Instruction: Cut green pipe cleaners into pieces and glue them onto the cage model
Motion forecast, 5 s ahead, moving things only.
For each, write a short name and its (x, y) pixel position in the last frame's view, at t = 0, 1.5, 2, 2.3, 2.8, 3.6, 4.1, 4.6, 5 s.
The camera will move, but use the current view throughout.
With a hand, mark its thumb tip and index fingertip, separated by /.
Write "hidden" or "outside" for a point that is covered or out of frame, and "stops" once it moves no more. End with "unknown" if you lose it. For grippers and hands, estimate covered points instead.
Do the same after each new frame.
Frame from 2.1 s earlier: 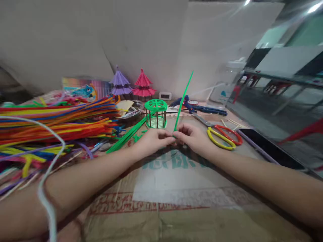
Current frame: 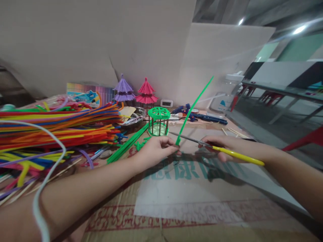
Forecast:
long green pipe cleaner: (192, 108) (195, 108) (195, 109) (194, 107) (192, 111) (177, 126) (177, 126) (174, 126) (194, 98)
short green pipe cleaner piece: hidden hidden hidden hidden hidden (174, 137) (175, 137) (176, 140) (175, 146)
left hand: (180, 148)/(178, 151) (181, 150)/(179, 153) (182, 150)/(180, 153) (181, 150)/(179, 154) (182, 150)/(180, 153) (176, 142)/(173, 145) (177, 143)/(175, 146) (176, 145)/(173, 148) (174, 142)/(175, 143)
right hand: (212, 159)/(203, 153) (211, 160)/(199, 152) (213, 162)/(200, 152) (211, 162)/(199, 152) (211, 158)/(202, 155) (212, 156)/(207, 147) (204, 140)/(203, 142) (182, 130)/(182, 131) (186, 133)/(186, 131)

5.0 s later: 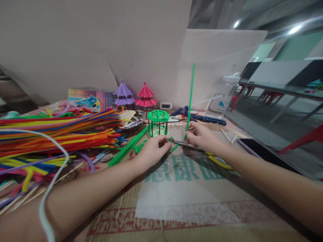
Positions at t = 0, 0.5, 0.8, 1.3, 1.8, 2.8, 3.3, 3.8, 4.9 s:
long green pipe cleaner: (191, 101) (190, 120) (183, 121) (179, 120) (171, 116) (186, 111) (173, 118) (175, 114) (172, 116)
short green pipe cleaner piece: (171, 139) (176, 143) (177, 144) (178, 147) (177, 145) (175, 142) hidden hidden hidden
left hand: (174, 144)/(175, 145) (177, 146)/(177, 149) (179, 149)/(179, 153) (180, 150)/(178, 155) (176, 143)/(173, 147) (176, 146)/(176, 149) (176, 142)/(175, 146) stops
right hand: (185, 134)/(185, 133) (175, 144)/(179, 145) (176, 143)/(180, 144) (178, 142)/(181, 144) (174, 147)/(172, 150) (173, 151)/(174, 156) (174, 149)/(180, 157) (174, 150)/(178, 156) (175, 147)/(181, 157)

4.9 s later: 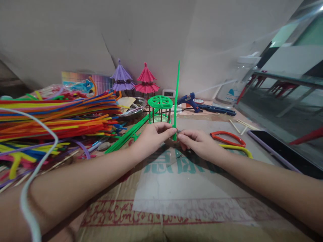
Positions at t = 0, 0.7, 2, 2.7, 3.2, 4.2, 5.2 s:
scissors with yellow and red handles: (219, 142) (213, 143) (233, 132) (224, 143) (224, 143) (223, 143) (216, 149)
long green pipe cleaner: (177, 98) (177, 98) (180, 99) (190, 101) (187, 102) (181, 110) (181, 116)
short green pipe cleaner piece: hidden hidden hidden (178, 133) (178, 132) (178, 132) (171, 127)
left hand: (178, 130)/(175, 135) (178, 131)/(176, 135) (179, 132)/(177, 138) (181, 137)/(179, 142) (181, 137)/(179, 142) (180, 136)/(179, 141) (174, 131)/(176, 126)
right hand: (178, 136)/(184, 148) (187, 137)/(186, 138) (223, 138)/(220, 133) (218, 155)/(214, 147) (218, 155)/(216, 148) (214, 152)/(217, 148) (211, 135)/(210, 137)

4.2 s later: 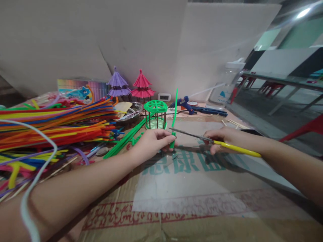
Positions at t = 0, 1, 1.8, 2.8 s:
scissors with yellow and red handles: (216, 143) (209, 148) stops
long green pipe cleaner: (176, 114) (176, 119) (183, 96) (182, 105)
short green pipe cleaner piece: (173, 134) (167, 130) (170, 129) (174, 134)
left hand: (176, 138)/(174, 143) (170, 134)/(172, 129) (173, 133)/(173, 137) (175, 139)/(176, 143)
right hand: (208, 151)/(211, 148) (205, 136)/(204, 137) (178, 125)/(180, 126) (174, 132)/(177, 133)

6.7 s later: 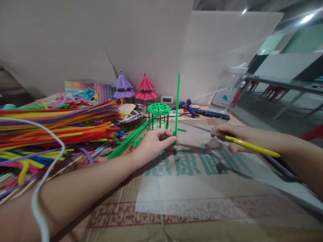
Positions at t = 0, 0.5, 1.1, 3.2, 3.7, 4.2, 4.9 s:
scissors with yellow and red handles: (228, 138) (218, 147) (219, 148) hidden (208, 157) stops
long green pipe cleaner: (178, 105) (185, 106) (185, 107) (172, 120) (172, 119) (174, 118) (179, 116)
short green pipe cleaner piece: (175, 134) (178, 138) (178, 139) (170, 129) (171, 130) (172, 133) (174, 134)
left hand: (178, 139)/(174, 142) (181, 143)/(178, 146) (181, 144)/(178, 147) (174, 132)/(173, 135) (174, 133)/(173, 136) (176, 135)/(174, 138) (177, 138)/(175, 138)
right hand: (223, 150)/(217, 139) (215, 159)/(209, 151) (216, 161)/(212, 152) unknown

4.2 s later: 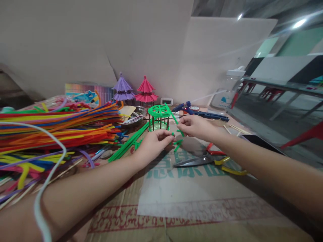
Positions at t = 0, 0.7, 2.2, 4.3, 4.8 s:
scissors with yellow and red handles: (213, 159) (213, 159) (213, 159) hidden (228, 139)
long green pipe cleaner: (175, 120) (180, 118) (187, 119) (180, 117) (177, 115)
left hand: (176, 137)/(175, 140) (178, 139)/(176, 140) (179, 143)/(180, 143) (179, 140)/(175, 142) (177, 138)/(175, 141)
right hand: (176, 127)/(182, 130) (176, 135)/(179, 136) (176, 136)/(179, 135) unknown

